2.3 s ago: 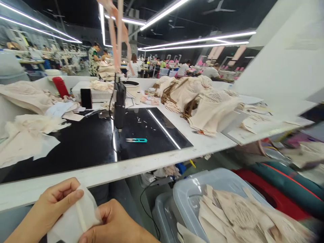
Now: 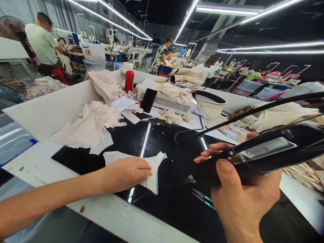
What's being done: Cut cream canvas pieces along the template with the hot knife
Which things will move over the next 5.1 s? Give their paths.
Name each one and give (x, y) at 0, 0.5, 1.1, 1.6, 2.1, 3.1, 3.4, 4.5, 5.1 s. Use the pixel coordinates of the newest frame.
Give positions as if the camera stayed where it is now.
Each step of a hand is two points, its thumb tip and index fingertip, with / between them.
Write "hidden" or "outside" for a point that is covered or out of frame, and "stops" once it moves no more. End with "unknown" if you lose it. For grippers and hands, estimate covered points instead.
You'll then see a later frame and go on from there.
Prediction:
black hot knife: (256, 157) (247, 188) (241, 188) (243, 187) (244, 184) (243, 183) (242, 181) (231, 174) (235, 170)
cream fabric piece: (142, 167) (135, 162) (135, 162) (133, 160) (133, 161) (133, 161) (133, 161) (134, 161) (136, 177)
left hand: (147, 179)/(151, 178) (154, 190)/(149, 191) (156, 191)/(154, 194) (156, 187)/(153, 187) (147, 183)/(153, 194) stops
right hand: (214, 153)/(248, 136) (206, 185)/(221, 160) (205, 181)/(219, 160) (201, 184)/(216, 161) (199, 186)/(217, 162) (197, 184)/(216, 162) (201, 183)/(219, 161) (191, 174)/(210, 157) unknown

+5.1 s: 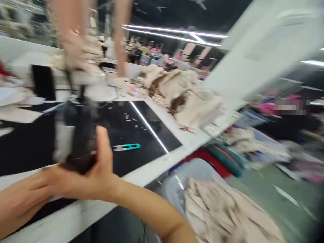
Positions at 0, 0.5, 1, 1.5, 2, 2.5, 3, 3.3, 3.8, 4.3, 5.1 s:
black hot knife: (109, 117) (117, 114) (121, 106) (118, 105) (119, 106) (118, 106) (118, 105) (119, 104) (118, 106) (118, 107) (124, 111)
cream fabric piece: (55, 179) (59, 195) (44, 188) (42, 189) (41, 188) (41, 189) (42, 189) (42, 189) (43, 189) (44, 189) (36, 189)

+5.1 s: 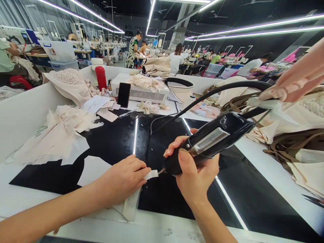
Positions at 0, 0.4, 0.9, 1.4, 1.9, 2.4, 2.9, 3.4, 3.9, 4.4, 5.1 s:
black hot knife: (209, 140) (224, 151) (225, 159) (228, 158) (223, 157) (228, 160) (229, 162) (208, 147) (204, 147) (218, 152) (212, 152)
cream fabric piece: (104, 174) (129, 184) (119, 170) stops
left hand: (144, 179)/(150, 173) (129, 174)/(140, 167) (152, 185)/(162, 184) (154, 190)/(158, 186) (152, 189)/(158, 186) (149, 192)/(157, 185) (153, 207)/(157, 188) (151, 206)/(158, 189) (150, 207)/(158, 189) (149, 204)/(156, 187) (150, 207)/(157, 188)
right hand: (176, 145)/(192, 134) (181, 154)/(202, 144) (180, 159)/(205, 149) (183, 159)/(206, 152) (180, 158)/(204, 149) (180, 161)/(205, 155) (183, 163)/(204, 149) (171, 152)/(188, 145) (170, 152)/(184, 146) (179, 155)/(194, 149) (175, 155)/(192, 146)

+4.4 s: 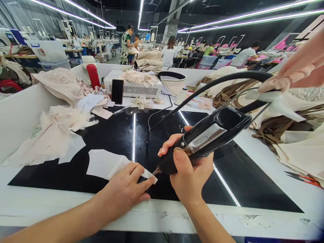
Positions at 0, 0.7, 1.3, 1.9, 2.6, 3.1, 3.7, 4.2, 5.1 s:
black hot knife: (205, 137) (200, 137) (199, 138) (196, 138) (210, 142) (210, 141) (226, 142) (212, 142) (220, 160)
left hand: (148, 194)/(154, 178) (149, 197)/(154, 178) (150, 202)/(154, 182) (149, 201)/(156, 182) (149, 202)/(156, 180) (148, 202)/(155, 180) (149, 202)/(155, 182) (149, 201)/(156, 182) (127, 176)/(141, 176)
right hand: (171, 144)/(185, 137) (167, 144)/(182, 134) (164, 146)/(177, 138) (163, 147)/(177, 140) (175, 149)/(187, 134) (176, 147)/(188, 133) (184, 147)/(197, 131) (177, 149)/(191, 133) (171, 165)/(191, 146)

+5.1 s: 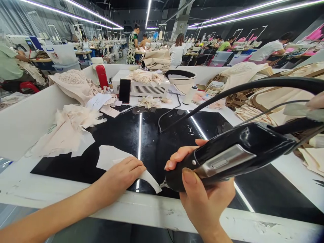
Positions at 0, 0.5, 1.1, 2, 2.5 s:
black hot knife: (228, 157) (226, 159) (227, 151) (196, 136) (188, 133)
left hand: (133, 172)/(147, 173) (132, 173)/(140, 178) (146, 220)/(152, 182) stops
right hand: (176, 161)/(198, 143) (177, 163)/(196, 147) (180, 158)/(195, 140) (165, 143)/(178, 131) (159, 140)/(172, 130)

